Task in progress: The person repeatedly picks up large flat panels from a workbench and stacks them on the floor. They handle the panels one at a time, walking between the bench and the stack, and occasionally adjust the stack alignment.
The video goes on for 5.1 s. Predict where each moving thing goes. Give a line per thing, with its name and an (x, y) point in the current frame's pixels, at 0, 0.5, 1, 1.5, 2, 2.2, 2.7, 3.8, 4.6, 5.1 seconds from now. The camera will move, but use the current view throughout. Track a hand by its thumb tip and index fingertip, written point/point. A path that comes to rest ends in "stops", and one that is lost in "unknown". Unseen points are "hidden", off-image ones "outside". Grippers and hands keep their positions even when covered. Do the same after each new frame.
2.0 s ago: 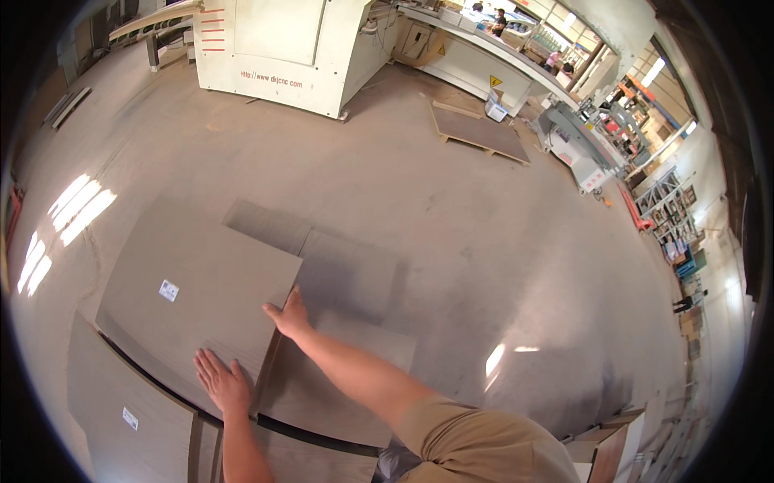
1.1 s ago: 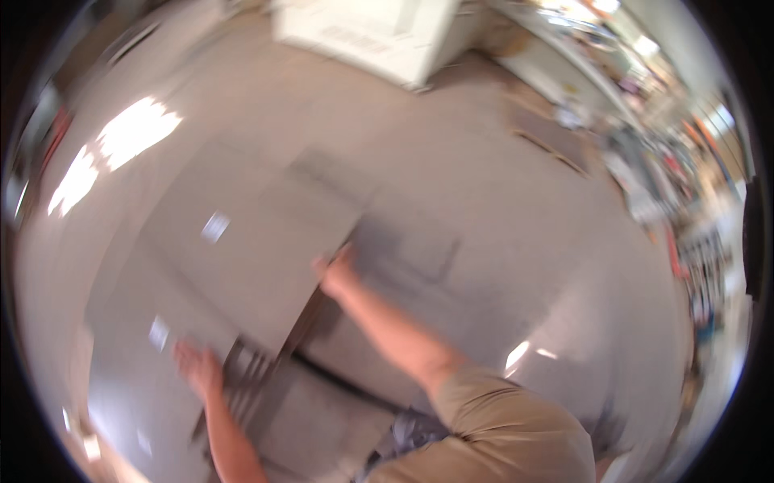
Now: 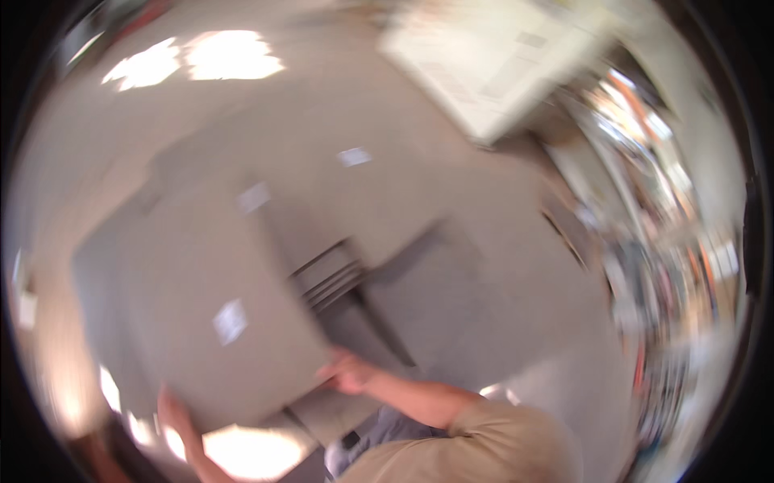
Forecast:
grey-brown labelled wood panel: (200, 302) (167, 272) (168, 265) (173, 250) (175, 258) (174, 261) (174, 267) (158, 251) (173, 236) (170, 238)
grey-brown labelled wood panel: (269, 208) (269, 208) (296, 185) (308, 189) (305, 199) (304, 203) (304, 203) (305, 211) stops
left hand: (165, 372)/(166, 367) (150, 340)/(133, 339) (158, 313)/(136, 310) (161, 308)/(139, 299) (174, 320)/(150, 310) unknown
right hand: (322, 364)/(310, 346) (250, 356)/(243, 345) (265, 245)/(262, 220) (274, 255)/(271, 228) (282, 260)/(278, 231) (290, 274)/(284, 246) (285, 264)/(281, 236) (248, 98)/(257, 97) (251, 103)/(263, 107) (246, 102)/(260, 106)

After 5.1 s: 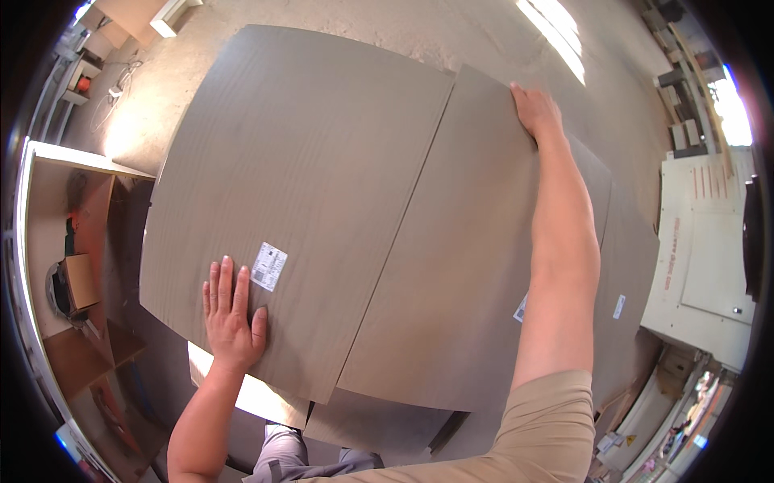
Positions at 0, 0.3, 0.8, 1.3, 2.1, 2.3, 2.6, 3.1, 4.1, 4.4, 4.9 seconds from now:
grey-brown labelled wood panel: (290, 205) (287, 200) (292, 255) (299, 258) (276, 222) (276, 221) (268, 222) stops
grey-brown labelled wood panel: (466, 254) (465, 250) (473, 265) (463, 269) (459, 261) (566, 235) stops
left hand: (260, 310)/(241, 270) (261, 309)/(242, 270) (256, 304)/(240, 262) (256, 301)/(240, 261) (259, 241)/(246, 210) (269, 264)/(262, 235) (263, 379)/(260, 360) (342, 433)/(332, 423) outside outside outside
right hand: (513, 83)/(520, 99) (510, 81)/(516, 97) (520, 85)/(520, 88) (520, 94)/(529, 98) (370, 327)/(397, 301) (321, 417)/(327, 400) outside/(382, 482) outside/(317, 481) outside outside outside

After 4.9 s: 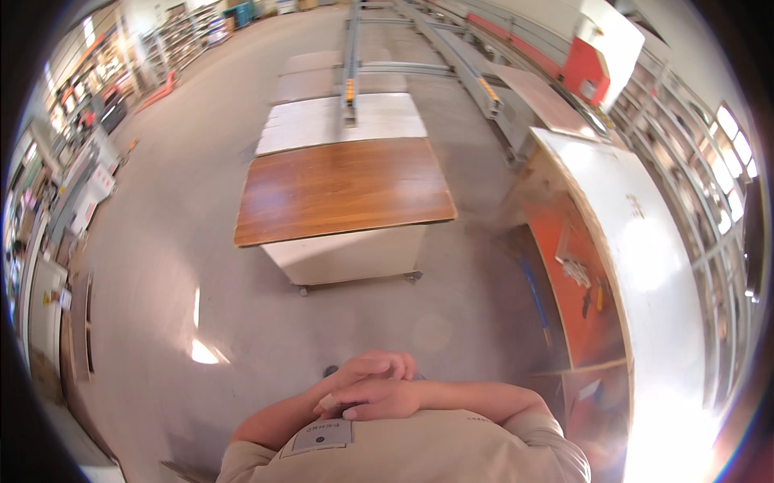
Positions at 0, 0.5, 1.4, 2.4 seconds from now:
left hand: (386, 360)/(382, 381) (407, 330)/(403, 349) (402, 407)/(414, 402) (503, 274)/(505, 279)
right hand: (346, 414)/(318, 410) (390, 383)/(371, 374) (478, 273)/(463, 261) (622, 116)/(596, 84)

